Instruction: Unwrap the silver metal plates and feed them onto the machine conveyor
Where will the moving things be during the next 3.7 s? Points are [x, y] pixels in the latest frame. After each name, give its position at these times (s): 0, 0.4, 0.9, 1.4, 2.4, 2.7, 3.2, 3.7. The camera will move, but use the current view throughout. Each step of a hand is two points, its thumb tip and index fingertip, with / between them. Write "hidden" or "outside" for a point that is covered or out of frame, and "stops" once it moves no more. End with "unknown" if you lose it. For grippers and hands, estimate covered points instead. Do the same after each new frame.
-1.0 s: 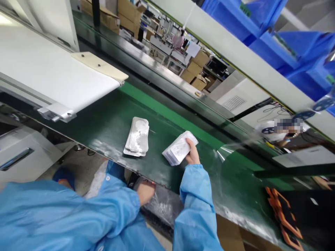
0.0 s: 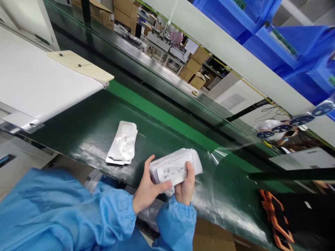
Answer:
stack of plastic-wrapped metal plates: [175, 168] [169, 173] [164, 161] [156, 157] stops
small bunch of bare silver plates: [123, 142] [123, 142] [123, 142] [121, 140] outside hidden outside hidden
left hand: [168, 181]/[153, 156] [161, 189]/[155, 169] [166, 187]/[158, 157] [107, 144]/[108, 134] outside unknown
right hand: [188, 162]/[184, 158] [174, 159]/[173, 155] [165, 155]/[171, 158] [121, 139]/[131, 140] unknown

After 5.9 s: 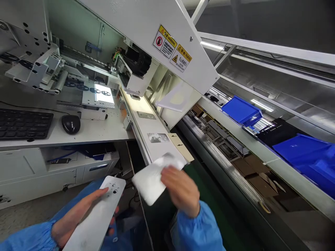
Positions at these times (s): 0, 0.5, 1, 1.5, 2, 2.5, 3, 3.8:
small bunch of bare silver plates: [97, 218] [95, 214] [126, 226] [162, 239] [183, 228] stops
silver metal plate: [157, 178] [170, 160] [168, 155] stops
left hand: [113, 188]/[119, 201] [104, 189]/[110, 198] unknown
right hand: [165, 185]/[155, 181] [171, 166]/[168, 165] [174, 165]/[171, 163] [186, 218]/[182, 212] [197, 220]/[195, 216] outside outside outside

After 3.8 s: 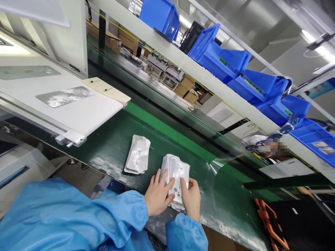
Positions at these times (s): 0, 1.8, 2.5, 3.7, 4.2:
stack of plastic-wrapped metal plates: [174, 180] hidden [159, 179] stops
silver metal plate: hidden [21, 243] outside [49, 232] [27, 248]
clear plastic sleeve: hidden [20, 242] outside [51, 226] [30, 242]
left hand: [173, 195]/[175, 178] [20, 232]/[55, 220] [52, 223]/[82, 234] [59, 209]/[75, 208] [48, 221]/[72, 204]
right hand: [182, 177]/[184, 179] [82, 192]/[84, 184] [68, 206]/[80, 195] [83, 190]/[84, 188] [56, 206]/[54, 206]

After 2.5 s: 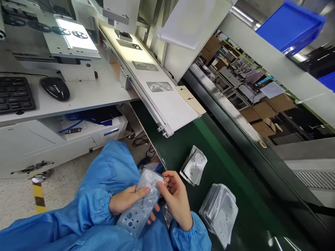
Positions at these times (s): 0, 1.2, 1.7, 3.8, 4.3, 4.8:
silver metal plate: [140, 204] [143, 189] [137, 191] [126, 217] [108, 218] [145, 131]
clear plastic sleeve: [141, 201] [144, 185] [139, 188] hidden hidden [137, 179]
left hand: [149, 185]/[154, 206] [153, 179]/[154, 183] [148, 183]/[153, 179] unknown
right hand: [159, 181]/[161, 177] [169, 177]/[167, 175] [155, 177]/[153, 175] [137, 235]/[127, 221] [116, 236]/[114, 214] [160, 114]/[157, 112]

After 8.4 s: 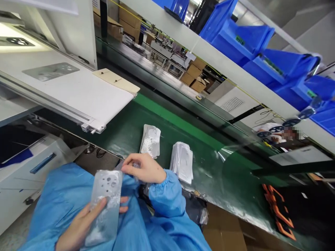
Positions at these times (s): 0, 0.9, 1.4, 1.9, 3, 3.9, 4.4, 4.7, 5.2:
stack of plastic-wrapped metal plates: [182, 162] [182, 162] [182, 162] [182, 162] [194, 165] [185, 166] [195, 170] [191, 166] [191, 167]
silver metal plate: [105, 208] [106, 96] [102, 95] [95, 82] stops
clear plastic sleeve: [105, 206] hidden hidden [78, 189] hidden hidden hidden hidden hidden
right hand: [118, 171]/[120, 168] [112, 81]/[113, 82] [89, 91]/[96, 92] [82, 90]/[88, 89] [178, 197]/[178, 195] [188, 177]/[179, 174] [203, 177]/[201, 170] [195, 161]/[194, 157] [201, 166]/[201, 166]

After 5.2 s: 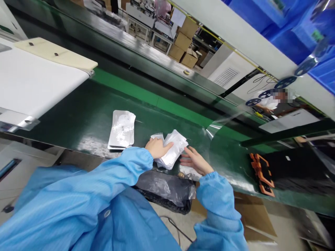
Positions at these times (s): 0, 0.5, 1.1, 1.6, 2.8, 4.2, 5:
stack of plastic-wrapped metal plates: [172, 149] [163, 144] [155, 141] [151, 132] [151, 132] hidden hidden
plastic-wrapped silver plates: hidden hidden [167, 148] [169, 147] outside outside outside
left hand: [174, 143]/[162, 144] [160, 146]/[152, 144] [154, 139]/[151, 135] [158, 140]/[157, 137] outside/[34, 200] outside/[14, 198] outside
right hand: [183, 146]/[185, 146] [165, 143]/[165, 142] [165, 142]/[169, 138] [175, 142]/[178, 138] outside outside outside

